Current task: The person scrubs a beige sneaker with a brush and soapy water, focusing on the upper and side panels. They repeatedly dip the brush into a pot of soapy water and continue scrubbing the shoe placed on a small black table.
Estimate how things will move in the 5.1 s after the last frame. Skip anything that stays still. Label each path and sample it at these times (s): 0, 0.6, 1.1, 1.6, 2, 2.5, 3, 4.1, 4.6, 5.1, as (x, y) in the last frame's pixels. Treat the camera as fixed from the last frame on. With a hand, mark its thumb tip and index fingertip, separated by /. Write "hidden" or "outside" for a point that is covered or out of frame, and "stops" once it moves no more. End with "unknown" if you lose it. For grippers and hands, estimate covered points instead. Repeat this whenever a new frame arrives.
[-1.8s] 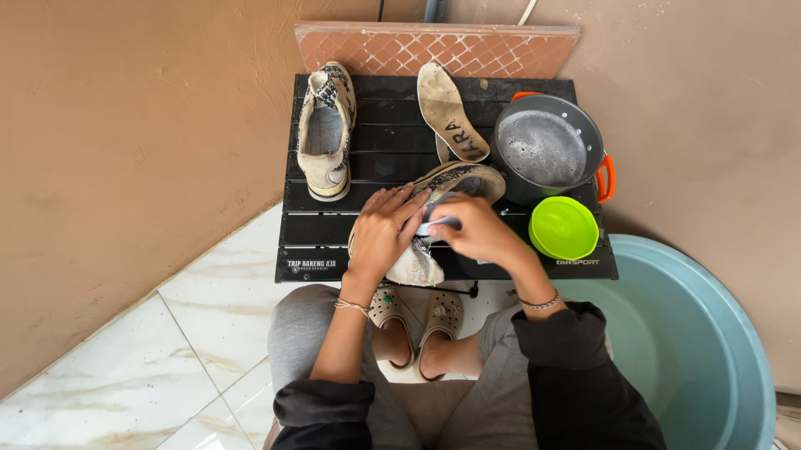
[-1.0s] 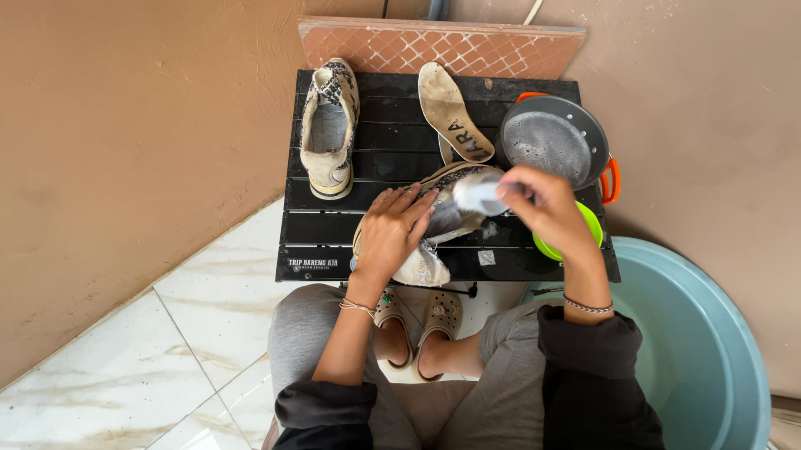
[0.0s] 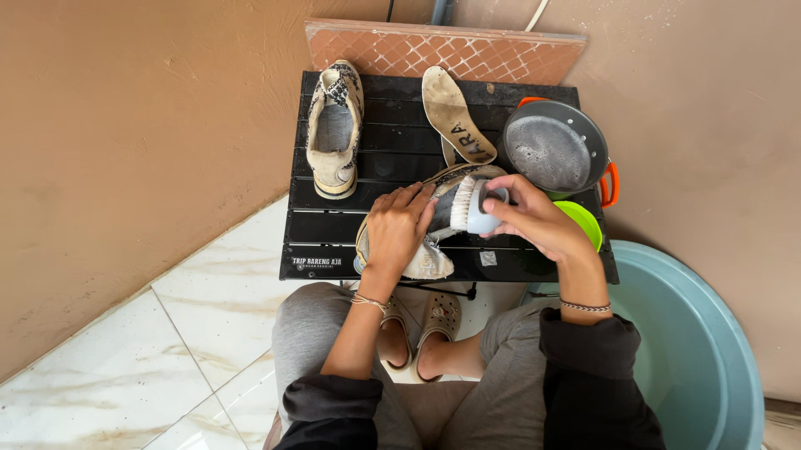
pale blue scrub brush: (478, 206) (471, 203) (460, 210) (459, 221) (460, 213) (460, 211) (469, 208) (457, 221) (467, 208) (461, 212)
left hand: (437, 200)/(434, 188) (439, 203)/(436, 190) (442, 207)/(441, 193) (445, 211)/(444, 196) stops
right hand: (487, 205)/(486, 190) (473, 209)/(484, 192) (460, 218)/(473, 203) (447, 234)/(466, 215) (450, 225)/(469, 207) (448, 226)/(469, 209) (458, 224)/(477, 210) (450, 231)/(456, 217) (456, 221)/(465, 209) (449, 222)/(455, 210)

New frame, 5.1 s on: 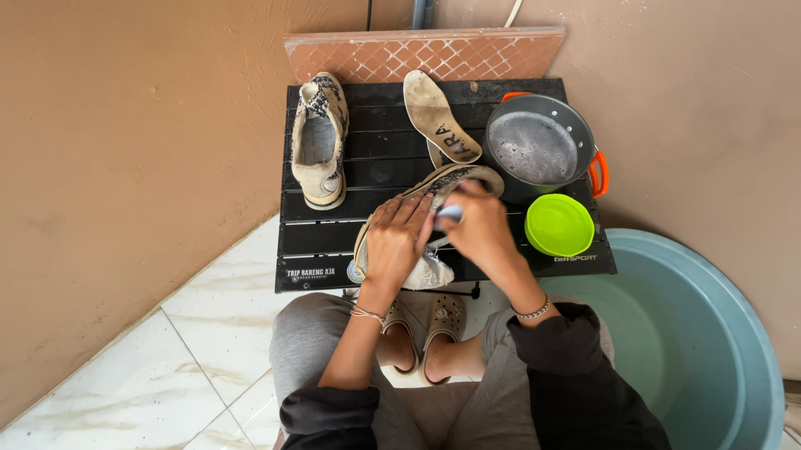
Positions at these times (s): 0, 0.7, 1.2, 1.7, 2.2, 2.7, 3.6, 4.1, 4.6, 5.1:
left hand: (433, 212)/(434, 196) (430, 209)/(429, 196) (425, 208)/(424, 198) (417, 207)/(415, 199) (420, 212)/(418, 207) (426, 214)/(421, 206) (421, 207)/(420, 192) stops

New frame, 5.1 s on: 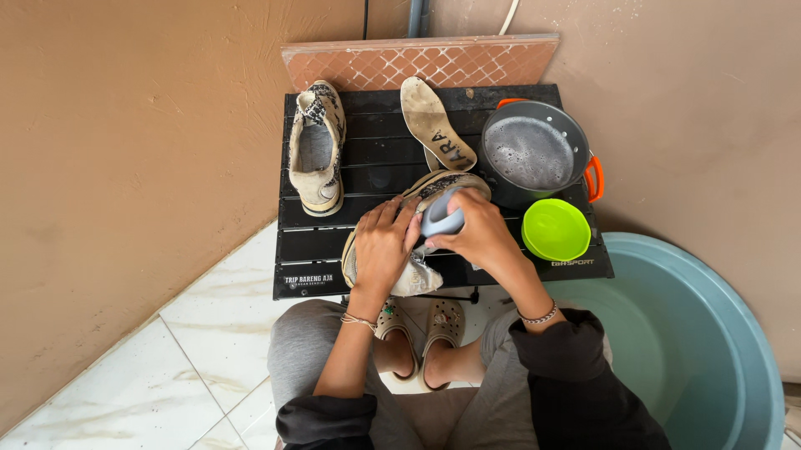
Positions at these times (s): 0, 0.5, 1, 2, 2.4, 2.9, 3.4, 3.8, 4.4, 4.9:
pale blue scrub brush: (442, 215) (442, 220) (438, 232) (437, 228) (440, 224) (450, 216) (444, 236) (451, 214) (436, 230) (489, 223)
right hand: (434, 240)/(449, 216) (432, 234)/(449, 219) (422, 249)/(437, 230) (425, 245)/(434, 227) (434, 238)/(443, 221) (441, 227)/(452, 216) (437, 238)/(440, 228) (445, 222)/(454, 210) (433, 241)/(434, 226) (489, 197)/(488, 181)

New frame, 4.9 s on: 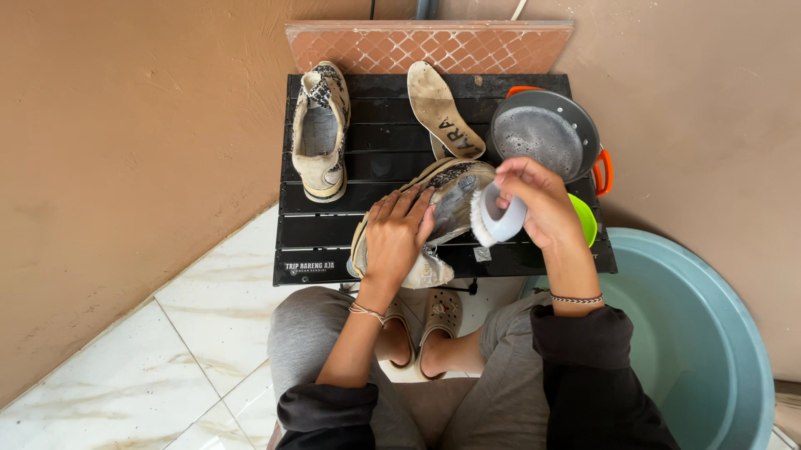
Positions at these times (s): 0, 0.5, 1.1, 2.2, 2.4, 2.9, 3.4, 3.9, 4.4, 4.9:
pale blue scrub brush: (497, 214) (460, 204) (463, 212) (447, 221) (456, 203) (445, 218) (438, 224) (474, 200) (491, 188) (523, 152)
beige patterned sneaker: (423, 217) (423, 217) (426, 220) (425, 218) (428, 218) (426, 217) (425, 218) (418, 215) (411, 203) (421, 210)
left hand: (433, 205)/(434, 189) (432, 203)/(431, 187) (440, 210)/(440, 193) (434, 204)/(433, 190) (437, 206)/(437, 191) (435, 205)/(436, 190) (429, 204)/(430, 188) (418, 199)/(413, 178) (411, 190)/(408, 170) (445, 215)/(435, 188)
right hand: (498, 187)/(498, 171) (463, 194)/(469, 176) (454, 219)/(473, 188) (433, 238)/(439, 221) (444, 220)/(455, 206) (431, 230)/(438, 214) (424, 241)/(430, 225) (484, 193)/(499, 186) (497, 171)/(501, 158) (516, 159)/(520, 147)

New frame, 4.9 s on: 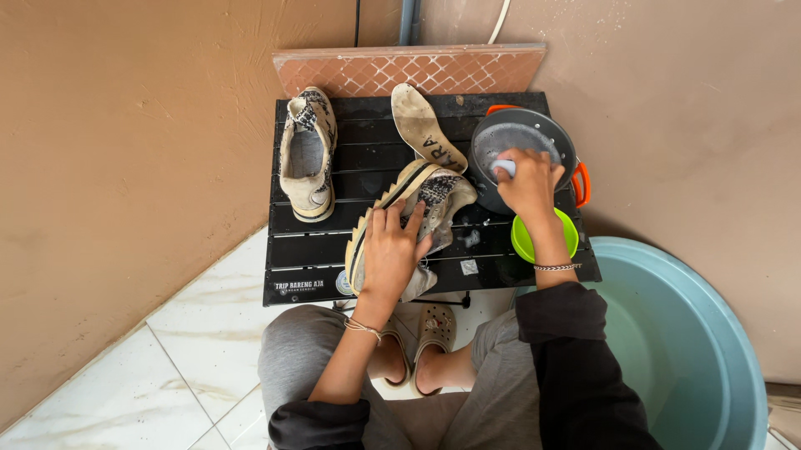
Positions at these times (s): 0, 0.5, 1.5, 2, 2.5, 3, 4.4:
pale blue scrub brush: (504, 167) (467, 212) (441, 246) (433, 252) (435, 240) (428, 257) (436, 245)
right hand: (498, 174)/(501, 162) (462, 215)/(463, 203) (437, 257)/(434, 250) (424, 262)/(421, 256) (429, 252)/(427, 246) (419, 270)/(419, 266) (437, 244)/(429, 248)

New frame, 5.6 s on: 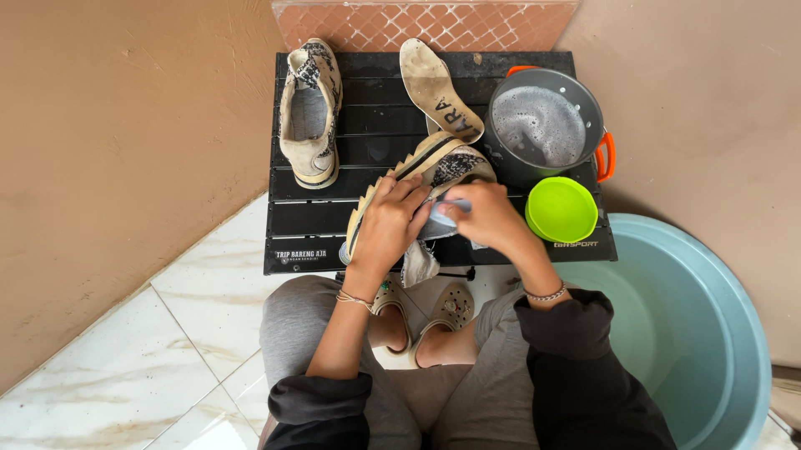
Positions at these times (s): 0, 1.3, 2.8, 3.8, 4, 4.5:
pale blue scrub brush: (449, 211) (451, 207) (448, 206) (434, 210) (428, 221) (440, 206)
right hand: (445, 210)/(438, 208) (446, 208)/(446, 205) (438, 208)/(444, 209) (443, 211)/(434, 213) (437, 219)/(429, 224) (447, 212)/(444, 210)

